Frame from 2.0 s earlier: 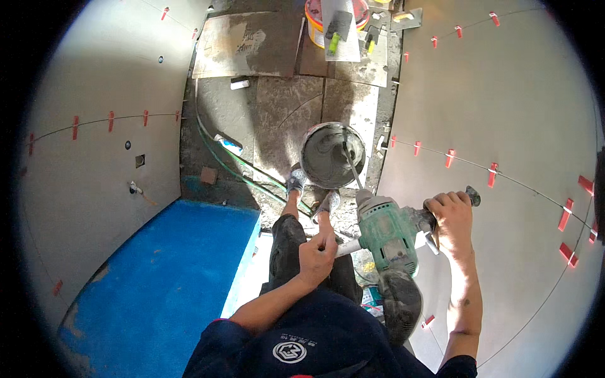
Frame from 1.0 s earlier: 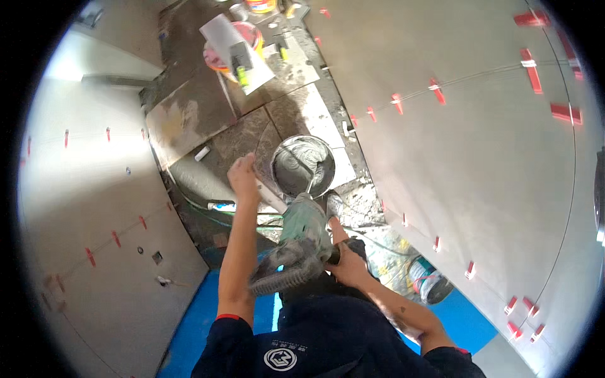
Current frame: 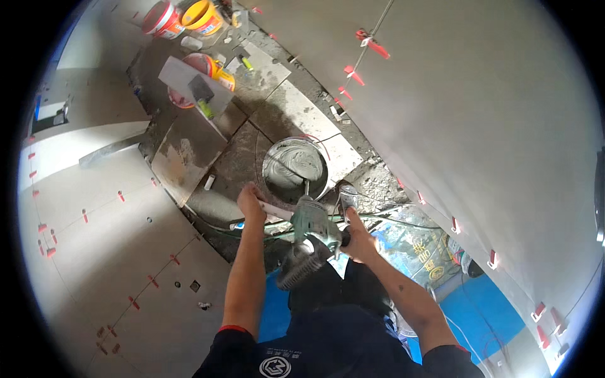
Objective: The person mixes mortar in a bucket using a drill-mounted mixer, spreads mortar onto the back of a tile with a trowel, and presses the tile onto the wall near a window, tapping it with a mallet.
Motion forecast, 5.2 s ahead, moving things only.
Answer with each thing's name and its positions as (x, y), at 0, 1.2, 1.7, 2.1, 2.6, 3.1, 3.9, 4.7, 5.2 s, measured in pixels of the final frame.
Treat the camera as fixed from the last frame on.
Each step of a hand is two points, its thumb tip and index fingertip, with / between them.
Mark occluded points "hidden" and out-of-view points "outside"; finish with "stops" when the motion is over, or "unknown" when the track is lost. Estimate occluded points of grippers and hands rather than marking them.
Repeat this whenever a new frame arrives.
green drill mixer with paddle: (311, 221) (342, 253) (347, 268) (351, 273) (350, 281) (354, 282) (345, 289) (341, 290) (356, 296)
left hand: (252, 185)/(255, 194) (321, 270)/(325, 275) (335, 275)/(337, 282) (337, 277)/(340, 285) (338, 282)/(341, 288) (341, 285)/(342, 292) (335, 294)/(339, 302) (312, 299)/(314, 302) (293, 299)/(294, 306)
right hand: (336, 246)/(346, 228) (355, 239)/(356, 237) (346, 266)/(348, 263) (351, 272)/(354, 269) (348, 280)/(352, 276) (353, 284)/(356, 280) (350, 287)/(351, 283) (362, 283)/(356, 277) (394, 294)/(390, 278)

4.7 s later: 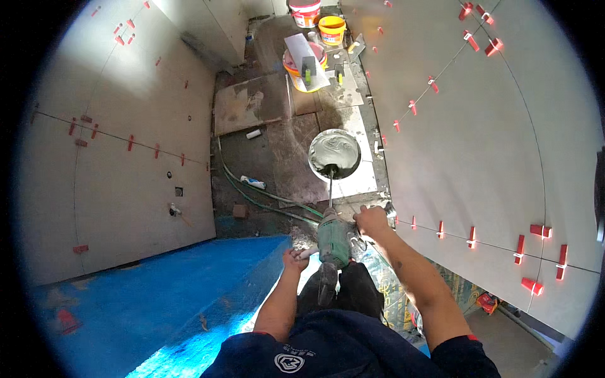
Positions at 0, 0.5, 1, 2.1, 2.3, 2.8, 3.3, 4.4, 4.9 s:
green drill mixer with paddle: (333, 240) (351, 239) (381, 270) (361, 280) (358, 281) (387, 350) outside (485, 317) (519, 260)
left hand: (292, 248)/(293, 251) (299, 210)/(297, 216) (389, 222)/(388, 223) (370, 246)/(371, 250) (372, 243)/(369, 248) (413, 343)/(411, 343) outside (508, 320)/(510, 315) (389, 290)/(385, 291)
right hand: (362, 227)/(359, 221) (379, 258)/(381, 244) (376, 285)/(377, 278) (369, 308)/(369, 302) (365, 310)/(365, 304) (375, 356)/(376, 351) (374, 375)/(372, 372) (473, 333)/(474, 331) (513, 276)/(512, 276)

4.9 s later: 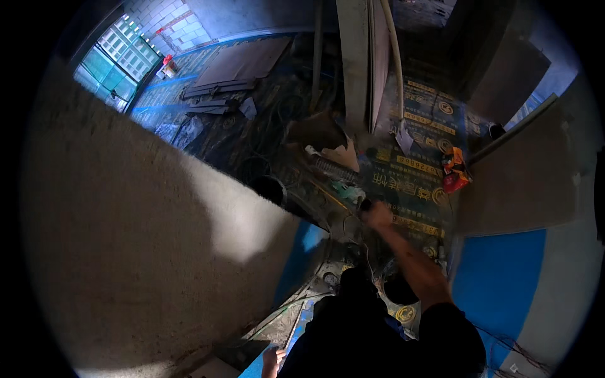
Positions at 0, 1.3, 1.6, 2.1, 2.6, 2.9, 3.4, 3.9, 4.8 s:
green drill mixer with paddle: (347, 192) (268, 142) (248, 182) (240, 209) hidden hidden hidden hidden hidden
left hand: (280, 346)/(282, 347) (313, 339)/(313, 337) (313, 339)/(314, 340) (304, 334)/(304, 335) (293, 333)/(293, 332) (307, 366)/(307, 363) outside (241, 364)/(243, 363) (175, 340)/(176, 340)
right hand: (361, 211)/(370, 206) (288, 155)/(295, 143) (264, 189)/(269, 181) (254, 219)/(252, 215) (279, 197)/(280, 191) (301, 194)/(302, 187) (333, 302)/(334, 300) (232, 289)/(234, 288) (209, 302)/(210, 305)

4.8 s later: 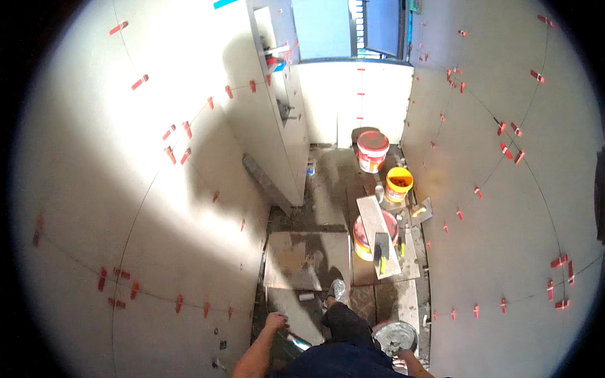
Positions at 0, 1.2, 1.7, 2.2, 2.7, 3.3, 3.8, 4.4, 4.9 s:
flat trowel with green handle: (382, 250) (382, 250) (384, 248) (386, 277) (394, 342) (386, 340) (393, 338) (397, 284) (383, 239)
left hand: (289, 320)/(289, 318) (312, 204)/(308, 205) (380, 220)/(386, 213) (384, 220)/(387, 211) (383, 218)/(387, 210) (382, 218)/(386, 210) (383, 218)/(386, 210) (384, 216)/(386, 209) (382, 210)/(385, 206)
right hand: (395, 354)/(393, 356) (364, 282)/(372, 285) (380, 263)/(384, 271) (384, 292)/(384, 300) (382, 354)/(377, 362) (380, 349)/(377, 357) (382, 349)/(375, 351) (384, 299)/(380, 301) (377, 255)/(384, 258)

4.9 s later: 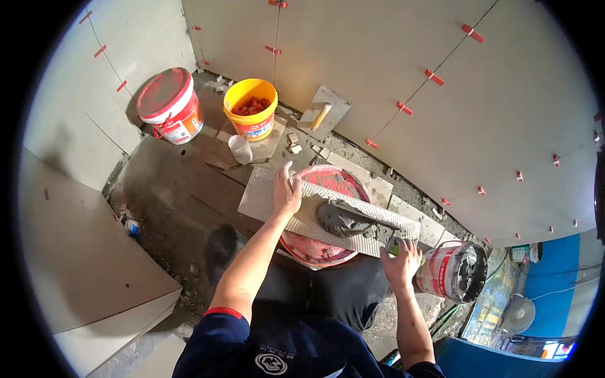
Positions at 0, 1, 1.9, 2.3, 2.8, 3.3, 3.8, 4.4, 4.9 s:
flat trowel with green handle: (369, 223) (272, 215) (384, 243) (401, 250) (431, 266) (419, 259) (417, 265) (419, 286) (354, 247)
left hand: (298, 176)/(290, 163) (253, 173)/(261, 180) (251, 174)/(253, 185) (248, 174)/(250, 183) (248, 173)/(246, 183) (244, 171)/(240, 181) (241, 166)/(242, 177) (244, 167)/(241, 174) (249, 169)/(251, 178)
right hand: (385, 249)/(399, 242) (286, 233)/(278, 249) (382, 274)/(396, 278) (400, 273)/(401, 284) (426, 281)/(425, 291) (424, 274)/(414, 289) (392, 292)/(404, 289) (392, 316)/(403, 306) (366, 271)/(356, 284)

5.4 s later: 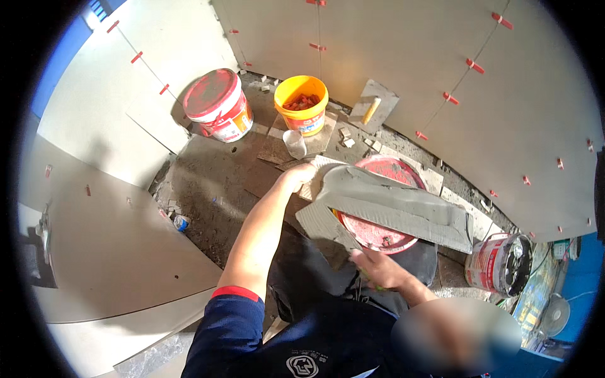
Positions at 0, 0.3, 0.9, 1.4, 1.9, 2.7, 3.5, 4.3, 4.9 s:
flat trowel with green handle: (329, 237) (338, 204) (432, 219) (426, 210) (496, 195) (485, 239) (366, 228) (469, 189) (376, 157)
left hand: (315, 162)/(318, 172) (318, 167)/(319, 176) (314, 161)/(320, 168) (306, 159)/(312, 166) (301, 160)/(306, 170) (298, 158)/(305, 160) (299, 167)/(303, 184) (297, 178)/(306, 183) (291, 175)/(301, 189)
right hand: (355, 253)/(359, 267) (352, 232)/(364, 235) (445, 245)/(439, 256) (432, 251)/(442, 253) (494, 222)/(497, 228) (486, 249)/(474, 256) (386, 261)/(377, 276) (468, 209)/(470, 213) (383, 175)/(390, 185)

